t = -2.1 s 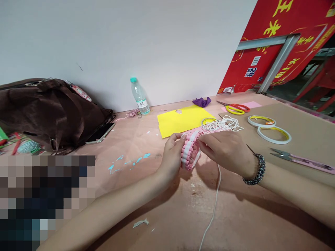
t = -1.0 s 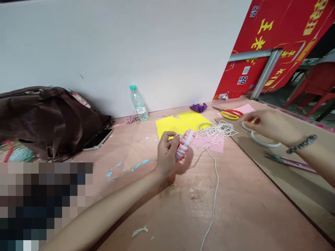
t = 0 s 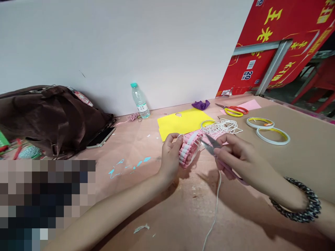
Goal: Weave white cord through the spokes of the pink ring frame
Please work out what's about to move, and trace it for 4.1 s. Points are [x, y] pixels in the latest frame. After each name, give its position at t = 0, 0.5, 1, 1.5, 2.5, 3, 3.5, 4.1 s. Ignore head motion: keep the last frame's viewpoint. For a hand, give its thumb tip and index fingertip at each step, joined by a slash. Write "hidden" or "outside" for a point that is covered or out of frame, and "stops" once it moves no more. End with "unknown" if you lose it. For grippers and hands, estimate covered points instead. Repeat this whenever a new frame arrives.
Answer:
pink ring frame with white spokes: [189, 149] [204, 176] [204, 177] [202, 178] [203, 163] [206, 146] [206, 135] [196, 130]
pink-handled thread snips: [220, 155] [227, 150] [222, 160] [224, 157] hidden hidden [240, 142] [240, 142]
left hand: [183, 136]/[183, 139] [199, 151]/[197, 155] [200, 150]/[197, 155] [195, 158]/[198, 165] [191, 150]/[188, 155] [181, 137]/[187, 140] unknown
right hand: [211, 149]/[217, 153] [209, 158]/[209, 159] [215, 164]/[214, 168] [210, 166]/[213, 172] [221, 146]/[214, 138] [224, 147]/[218, 139] [228, 145]/[220, 142] [213, 151]/[209, 152]

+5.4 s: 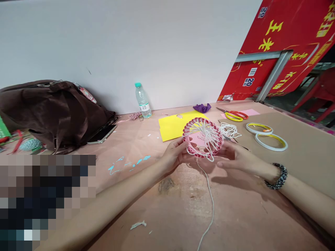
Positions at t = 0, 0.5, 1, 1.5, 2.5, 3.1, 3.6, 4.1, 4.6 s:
pink ring frame with white spokes: [203, 138] [195, 131] [195, 132] [196, 132] [201, 137] [204, 138] [204, 138] [205, 138] [177, 121]
short piece of white cord: [208, 153] [225, 151] [209, 154] [224, 153] [215, 153] [217, 156] [218, 155] [221, 157] [224, 145]
left hand: [190, 142]/[192, 140] [182, 138]/[189, 136] [184, 138]/[189, 136] [183, 139]/[190, 136] [188, 140]/[191, 140] [190, 144]/[198, 144] [190, 146]/[198, 144] [191, 146]/[198, 144] [169, 133]/[173, 130]
right hand: [214, 161]/[207, 150] [222, 142]/[222, 146] [216, 153]/[208, 139] [219, 145]/[217, 148] [211, 156]/[217, 160] [214, 157]/[215, 164] [214, 154]/[221, 164] [214, 154]/[216, 162] [224, 143]/[227, 149]

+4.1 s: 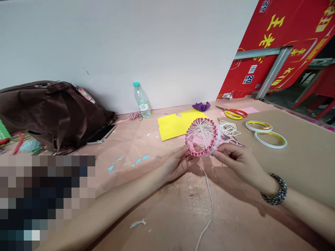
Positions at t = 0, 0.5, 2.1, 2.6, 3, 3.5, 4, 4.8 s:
pink ring frame with white spokes: [203, 137] [175, 120] [197, 134] [196, 138] [182, 125] [196, 139] [198, 142] [204, 145]
long white cord: [211, 197] [211, 197] hidden [220, 130] [219, 139] [219, 151] [223, 150] [225, 149]
short piece of white cord: [219, 156] [222, 144] [231, 145] stops
left hand: [189, 145]/[197, 143] [168, 132]/[172, 130] [184, 138]/[186, 136] [183, 137]/[188, 136] [175, 130]/[175, 128] [183, 138]/[189, 135] [187, 140]/[191, 142] [190, 143]/[193, 145]
right hand: [213, 153]/[215, 161] [223, 142]/[226, 148] unknown

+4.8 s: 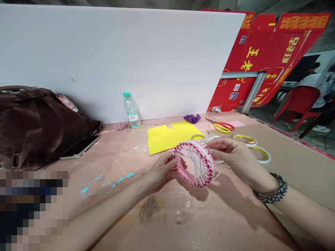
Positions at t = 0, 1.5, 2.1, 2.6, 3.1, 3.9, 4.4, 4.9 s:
pink ring frame with white spokes: [194, 164] [196, 161] [200, 167] [198, 184] [198, 183] [197, 180] [188, 170] [164, 157]
long white cord: [216, 167] [213, 167] [211, 179] [205, 200] [205, 199] [204, 196] [194, 193] [186, 189]
left hand: [180, 160]/[183, 162] [183, 163]/[184, 160] [191, 185]/[190, 162] [201, 209]/[196, 188] [198, 202]/[198, 185] [195, 199]/[197, 178] [183, 171]/[185, 159] [159, 140]/[159, 142]
right hand: [209, 151]/[206, 147] [214, 157]/[206, 157] [216, 178]/[208, 181] [214, 207]/[207, 213] [211, 205]/[208, 213] [210, 202]/[208, 209] [210, 246]/[202, 248] [210, 186]/[206, 188]

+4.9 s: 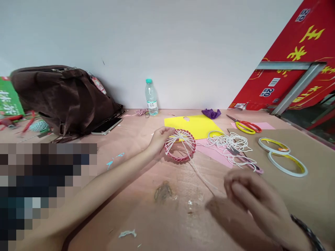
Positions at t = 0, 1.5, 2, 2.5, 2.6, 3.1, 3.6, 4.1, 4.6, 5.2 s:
pink ring frame with white spokes: [180, 146] [187, 127] [191, 131] [193, 131] [196, 132] [200, 135] [201, 137] [203, 136] [207, 147] [214, 140]
long white cord: [203, 181] hidden [219, 200] [215, 202] [214, 202] [214, 193] [213, 194] [212, 193] [214, 194] [216, 191]
left hand: [177, 128]/[176, 131] [180, 135]/[175, 128] [183, 138]/[180, 130] [184, 137]/[181, 130] [185, 138]/[182, 131] [187, 142]/[185, 134] [188, 142]/[186, 135] [189, 144]/[187, 135] [191, 146]/[193, 140] [220, 179]/[212, 170]

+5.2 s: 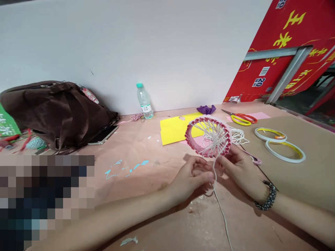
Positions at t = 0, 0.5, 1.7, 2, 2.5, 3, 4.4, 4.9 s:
pink ring frame with white spokes: [208, 137] [206, 138] [211, 135] [210, 136] [214, 133] [215, 131] [208, 138] [198, 156]
long white cord: [214, 188] [214, 188] [209, 182] [209, 183] [214, 192] [206, 184] [210, 188] [200, 189]
left hand: [216, 175]/[209, 167] [213, 175]/[203, 170] [211, 185]/[210, 190] [207, 207]/[204, 205] [208, 202]/[208, 198] [208, 183]/[207, 186] [202, 190]/[207, 197] [204, 169]/[199, 173]
right hand: [216, 154]/[219, 158] [214, 154]/[218, 157] [219, 147]/[220, 153] [218, 148]/[217, 152] [221, 146]/[222, 151] [222, 146]/[222, 150] [216, 153]/[216, 151] [208, 175]/[213, 168]

